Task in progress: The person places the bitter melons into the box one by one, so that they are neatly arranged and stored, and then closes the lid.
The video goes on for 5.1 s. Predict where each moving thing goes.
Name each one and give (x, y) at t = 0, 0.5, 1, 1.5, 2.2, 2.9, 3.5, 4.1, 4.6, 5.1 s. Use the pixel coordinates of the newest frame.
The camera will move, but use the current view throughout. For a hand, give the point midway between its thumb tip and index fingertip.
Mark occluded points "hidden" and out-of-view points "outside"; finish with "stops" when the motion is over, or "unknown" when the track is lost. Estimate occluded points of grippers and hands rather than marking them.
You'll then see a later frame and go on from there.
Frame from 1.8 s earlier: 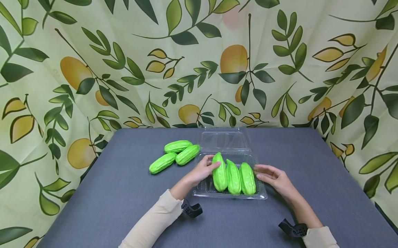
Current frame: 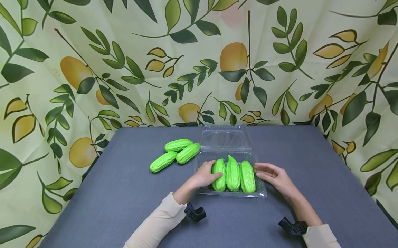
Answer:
left hand: (221, 168) (219, 167) (214, 166) (200, 161) (185, 159) (171, 157) (165, 158) (164, 160) stops

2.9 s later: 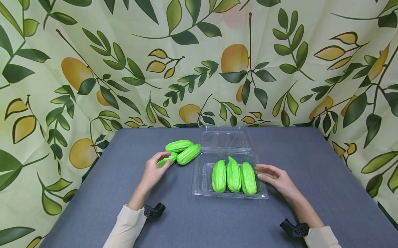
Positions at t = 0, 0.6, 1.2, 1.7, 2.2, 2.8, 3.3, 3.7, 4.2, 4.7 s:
green bitter melon: (164, 162) (164, 162) (164, 162) (164, 161) (164, 161) (164, 160) (166, 159) (170, 160) (174, 162) (177, 162)
left hand: (172, 158) (166, 159) (165, 162) (164, 162) (164, 162) (165, 160) (167, 159) (170, 160) (174, 161) (177, 162)

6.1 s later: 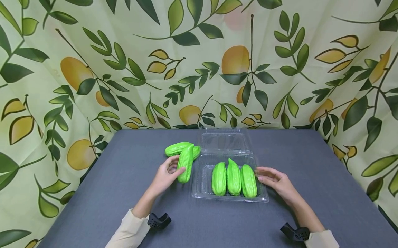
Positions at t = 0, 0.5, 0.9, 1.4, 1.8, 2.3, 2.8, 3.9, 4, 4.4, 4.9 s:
green bitter melon: (185, 164) (189, 165) (191, 166) (198, 167) (201, 168) (204, 171) (205, 172) (205, 175) stops
left hand: (184, 163) (187, 164) (191, 166) (197, 165) (200, 166) (204, 167) (209, 165) (207, 167) (207, 167) (205, 167) (200, 163)

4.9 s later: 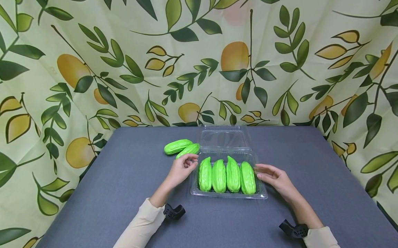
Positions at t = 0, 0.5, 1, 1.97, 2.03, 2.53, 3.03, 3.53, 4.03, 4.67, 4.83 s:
green bitter melon: (188, 152) (188, 152) (188, 152) (188, 154) (188, 154) (188, 153) (187, 154) (185, 156) stops
left hand: (199, 161) (193, 159) (188, 156) (186, 155) (186, 155) (186, 156) (185, 156) (182, 157) stops

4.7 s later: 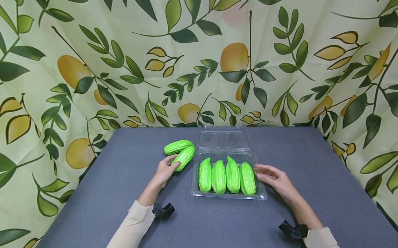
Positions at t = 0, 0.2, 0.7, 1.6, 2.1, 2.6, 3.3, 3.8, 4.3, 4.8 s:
green bitter melon: (183, 158) (183, 158) (183, 157) (186, 158) (191, 159) (196, 160) (205, 161) (210, 162) (215, 163) (220, 166)
left hand: (180, 160) (180, 159) (179, 159) (182, 161) (188, 162) (194, 165) (203, 165) (209, 167) (215, 167) (218, 169)

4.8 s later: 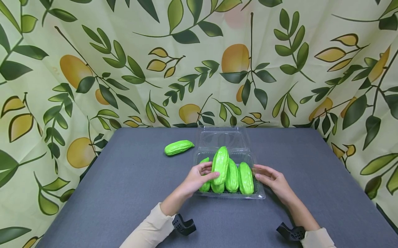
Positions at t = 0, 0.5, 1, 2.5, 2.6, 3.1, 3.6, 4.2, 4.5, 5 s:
green bitter melon: (220, 166) (223, 168) (231, 171) (240, 174) (240, 174) stops
left hand: (218, 169) (222, 170) (229, 172) (239, 172) (240, 172) (241, 174) (238, 174) (227, 169) (220, 165) (210, 160)

